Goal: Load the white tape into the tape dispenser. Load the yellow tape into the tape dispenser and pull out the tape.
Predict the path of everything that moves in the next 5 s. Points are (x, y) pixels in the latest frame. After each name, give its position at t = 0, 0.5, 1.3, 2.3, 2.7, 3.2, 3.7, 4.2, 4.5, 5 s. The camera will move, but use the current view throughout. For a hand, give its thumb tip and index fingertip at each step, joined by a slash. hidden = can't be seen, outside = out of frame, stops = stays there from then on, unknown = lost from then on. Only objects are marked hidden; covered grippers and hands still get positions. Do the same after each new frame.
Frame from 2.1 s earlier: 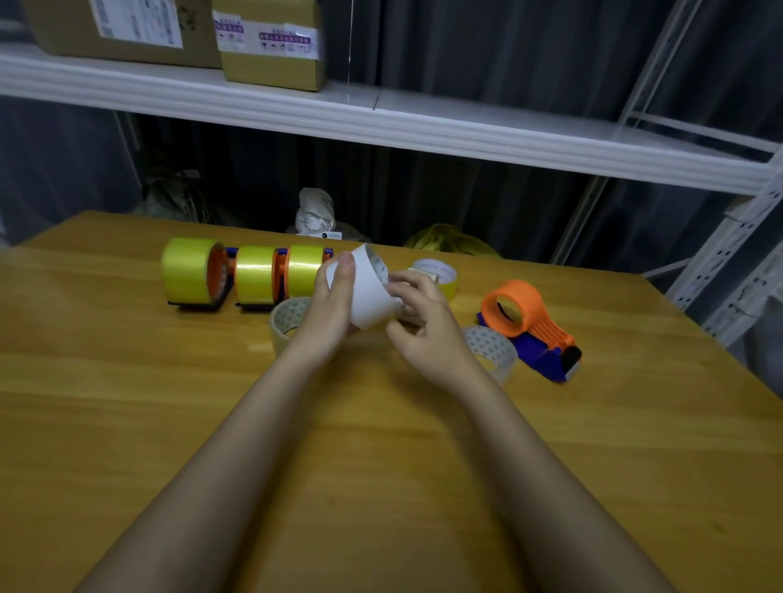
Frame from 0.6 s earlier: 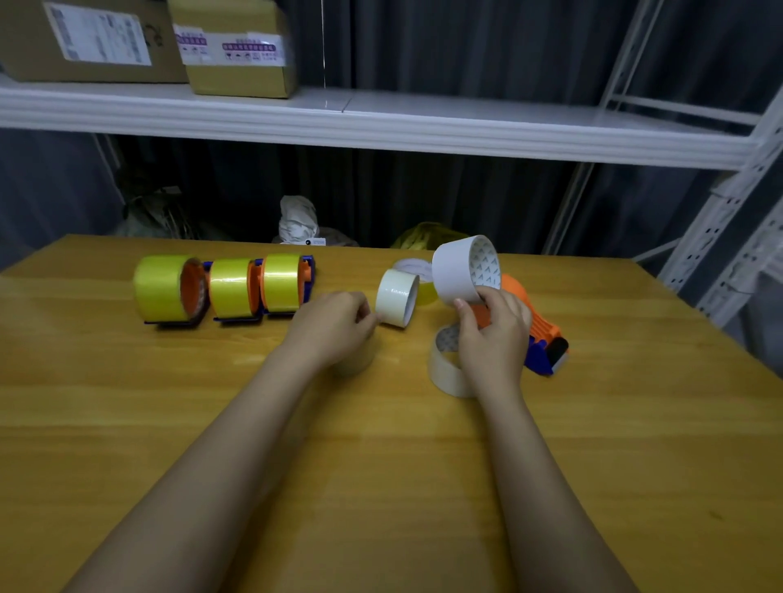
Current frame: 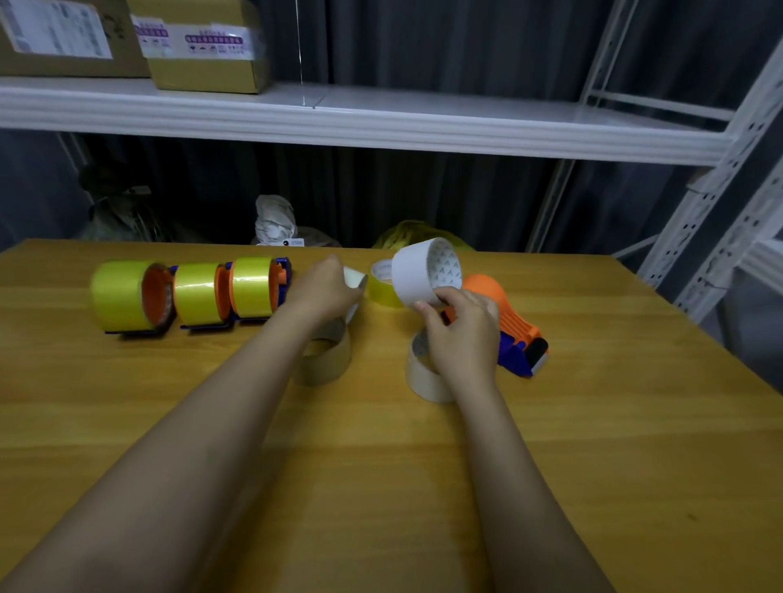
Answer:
white tape roll: (426, 273) (371, 319) (375, 328) stops
glossy off-white tape roll: (351, 291) (336, 294) hidden hidden (285, 318) stops
yellow tape roll: (384, 282) (384, 282) (387, 240) (354, 204) (262, 180) (204, 319) (297, 363) (365, 359) (371, 388) (377, 314)
orange and blue tape dispenser: (507, 325) (507, 325) (507, 325) (444, 232) (330, 321) (300, 462) (304, 488) (304, 488) (302, 495) (284, 319)
left hand: (367, 279)/(342, 269) (322, 297)/(337, 292) (347, 266)/(346, 233) (363, 209)/(354, 220) (280, 175)/(277, 186) (248, 289)/(246, 300) (325, 328)/(332, 317) (288, 338)/(295, 340) (324, 410)/(308, 450) (259, 249)/(296, 272)
right hand: (421, 297)/(428, 290) (377, 327)/(383, 324) (421, 247)/(401, 245) (449, 254)/(472, 182) (398, 299)/(335, 229) (341, 398)/(291, 369) (354, 342)/(366, 295) (365, 343)/(397, 294) (358, 367)/(391, 313) (369, 307)/(404, 247)

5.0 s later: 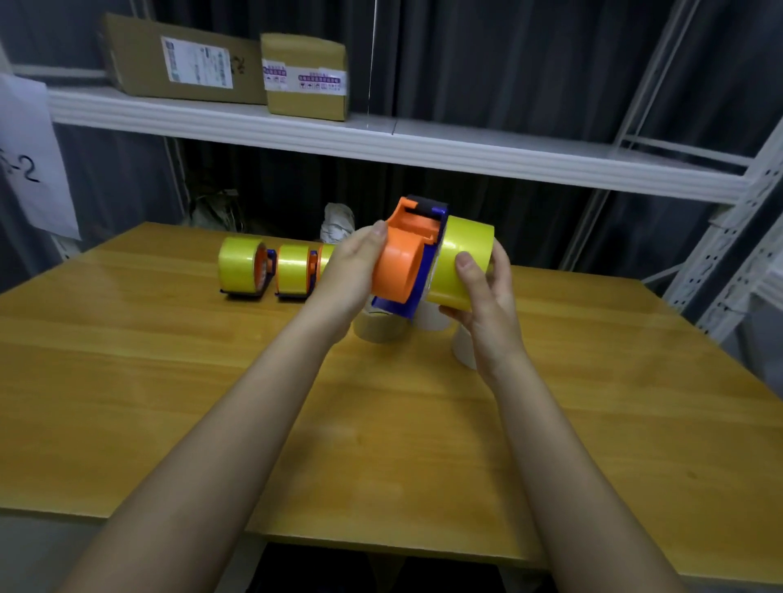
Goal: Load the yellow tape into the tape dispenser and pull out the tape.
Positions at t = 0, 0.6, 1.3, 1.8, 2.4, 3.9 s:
yellow tape roll: (461, 263) (427, 299) (431, 306) stops
orange and blue tape dispenser: (407, 256) (399, 252) (412, 257) (417, 260) (428, 266) (436, 264)
left hand: (382, 219)/(404, 236) (382, 271)/(400, 270) (391, 285)/(404, 295) (385, 279)/(404, 288) (396, 287)/(412, 303) (410, 290)/(432, 295)
right hand: (455, 260)/(472, 233) (422, 298)/(436, 276) (431, 301)/(443, 283) (396, 330)/(441, 270) (410, 314)/(431, 285) (407, 314)/(434, 279)

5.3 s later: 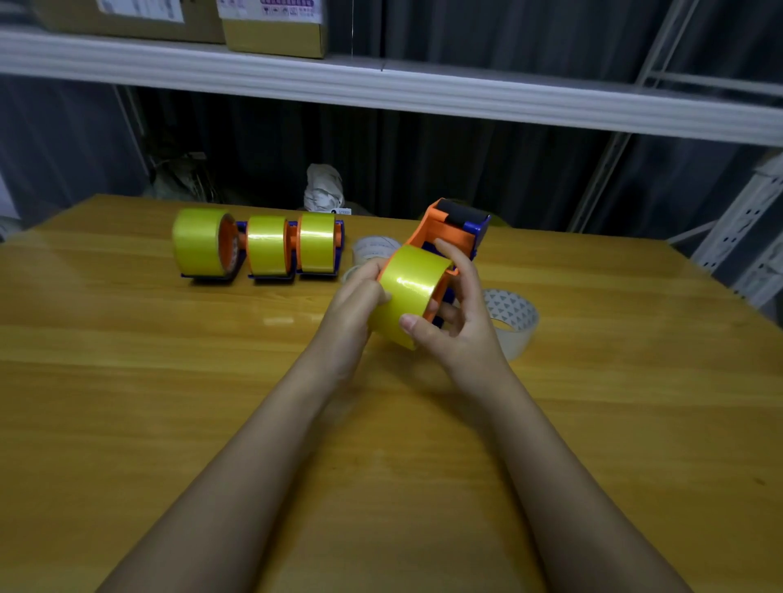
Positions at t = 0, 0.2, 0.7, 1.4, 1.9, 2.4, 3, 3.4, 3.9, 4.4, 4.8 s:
yellow tape roll: (410, 293) (411, 296) (405, 303) (404, 307) (407, 308) (404, 308) (409, 309) (407, 309) (401, 308) (404, 309) (409, 310)
orange and blue tape dispenser: (440, 251) (438, 252) (409, 291) (411, 296) stops
left hand: (396, 286)/(426, 265) (400, 296)/(424, 273) (393, 294)/(418, 266) (391, 305)/(421, 269) (394, 307)/(421, 271) (393, 299)/(419, 272) (409, 314)/(425, 271) (395, 305)/(424, 271) (387, 292)/(415, 271) (405, 311)/(421, 268) (406, 311)/(423, 270)
right hand: (400, 318)/(435, 239) (410, 307)/(429, 248) (414, 306)/(427, 245) (405, 312)/(417, 256) (424, 289)/(414, 276) (406, 311)/(419, 257) (426, 285)/(415, 274) (410, 312)/(416, 263) (401, 307)/(419, 261) (418, 289)/(420, 270) (437, 277)/(408, 285)

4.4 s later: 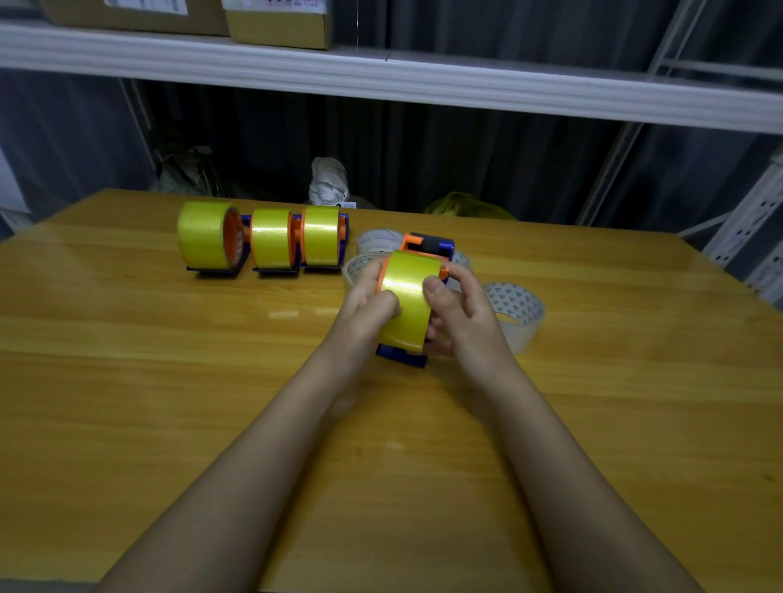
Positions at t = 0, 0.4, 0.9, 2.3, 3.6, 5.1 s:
yellow tape roll: (407, 301) (412, 302) (414, 298) (418, 319) (409, 340) (411, 326)
orange and blue tape dispenser: (414, 292) (416, 290) (414, 283) (418, 309) (409, 329) (410, 333)
left hand: (408, 303)/(425, 260) (409, 303)/(427, 261) (406, 282)/(426, 260) (411, 274)/(436, 289) (402, 261)/(434, 320) (408, 316)/(423, 291)
right hand: (422, 281)/(424, 262) (441, 269)/(412, 277) (424, 307)/(425, 246) (437, 272)/(416, 285) (425, 315)/(422, 286) (434, 310)/(423, 289)

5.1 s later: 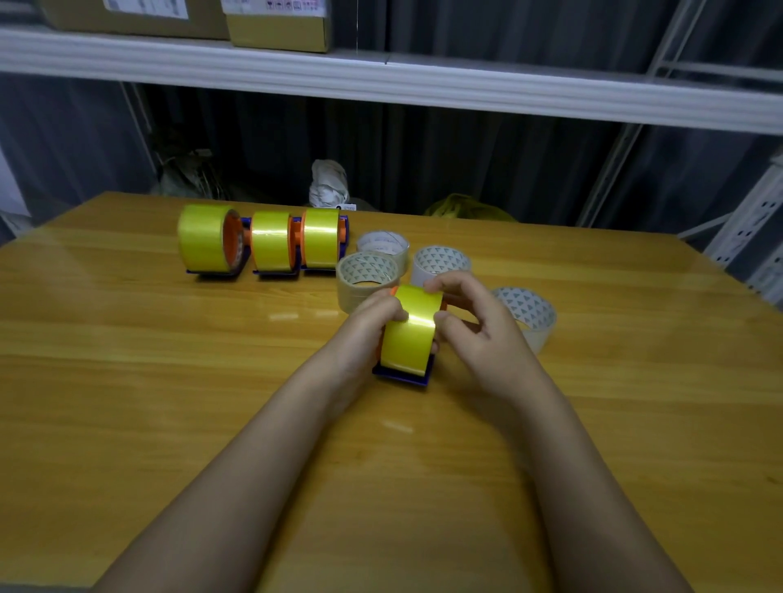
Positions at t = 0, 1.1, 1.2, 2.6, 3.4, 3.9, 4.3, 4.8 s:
yellow tape roll: (411, 329) (405, 310) (404, 310) (406, 307) (407, 305) (412, 301) stops
orange and blue tape dispenser: (410, 335) (411, 322) (412, 322) (416, 311) (416, 311) (419, 304) (421, 302) (424, 300)
left hand: (408, 319)/(423, 294) (396, 307)/(417, 289) (392, 306)/(418, 287) (389, 293)/(423, 275) (387, 294)/(419, 271) (387, 293)/(417, 269) (394, 301)/(415, 267) (397, 295)/(424, 265)
right hand: (434, 313)/(423, 292) (387, 351)/(416, 261) (392, 355)/(417, 261) (392, 340)/(425, 258) (394, 337)/(425, 257) (401, 329)/(434, 247) (401, 328)/(439, 242) (405, 327)/(445, 241)

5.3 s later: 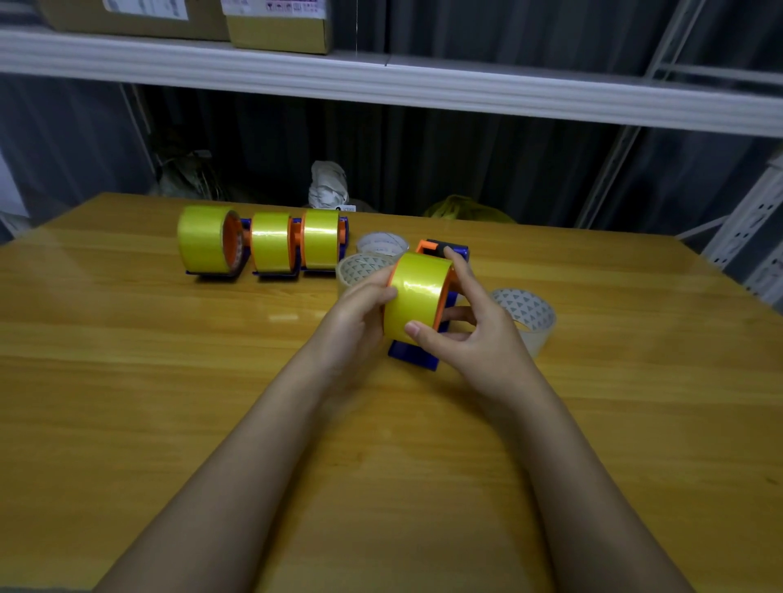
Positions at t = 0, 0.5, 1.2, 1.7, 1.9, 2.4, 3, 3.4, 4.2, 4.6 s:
yellow tape roll: (417, 298) (419, 296) (418, 296) (416, 296) (417, 296) (416, 295) (415, 296) (416, 298) (433, 307) (440, 313)
orange and blue tape dispenser: (426, 301) (428, 299) (428, 296) (426, 296) (427, 295) (426, 296) (426, 295) (424, 299) (422, 321) (426, 323)
left hand: (397, 300)/(422, 268) (400, 311)/(432, 268) (401, 317)/(421, 264) (393, 296)/(419, 260) (394, 301)/(423, 263) (402, 316)/(424, 268) (393, 310)/(416, 264) (392, 292)/(422, 263) (432, 323)/(448, 281) (441, 333)/(454, 294)
right hand: (405, 328)/(448, 238) (407, 325)/(452, 236) (404, 329)/(451, 237) (403, 327)/(450, 238) (402, 330)/(450, 238) (402, 330)/(450, 238) (402, 330)/(450, 238) (403, 328)/(450, 239) (436, 296)/(430, 282) (437, 300)/(430, 301)

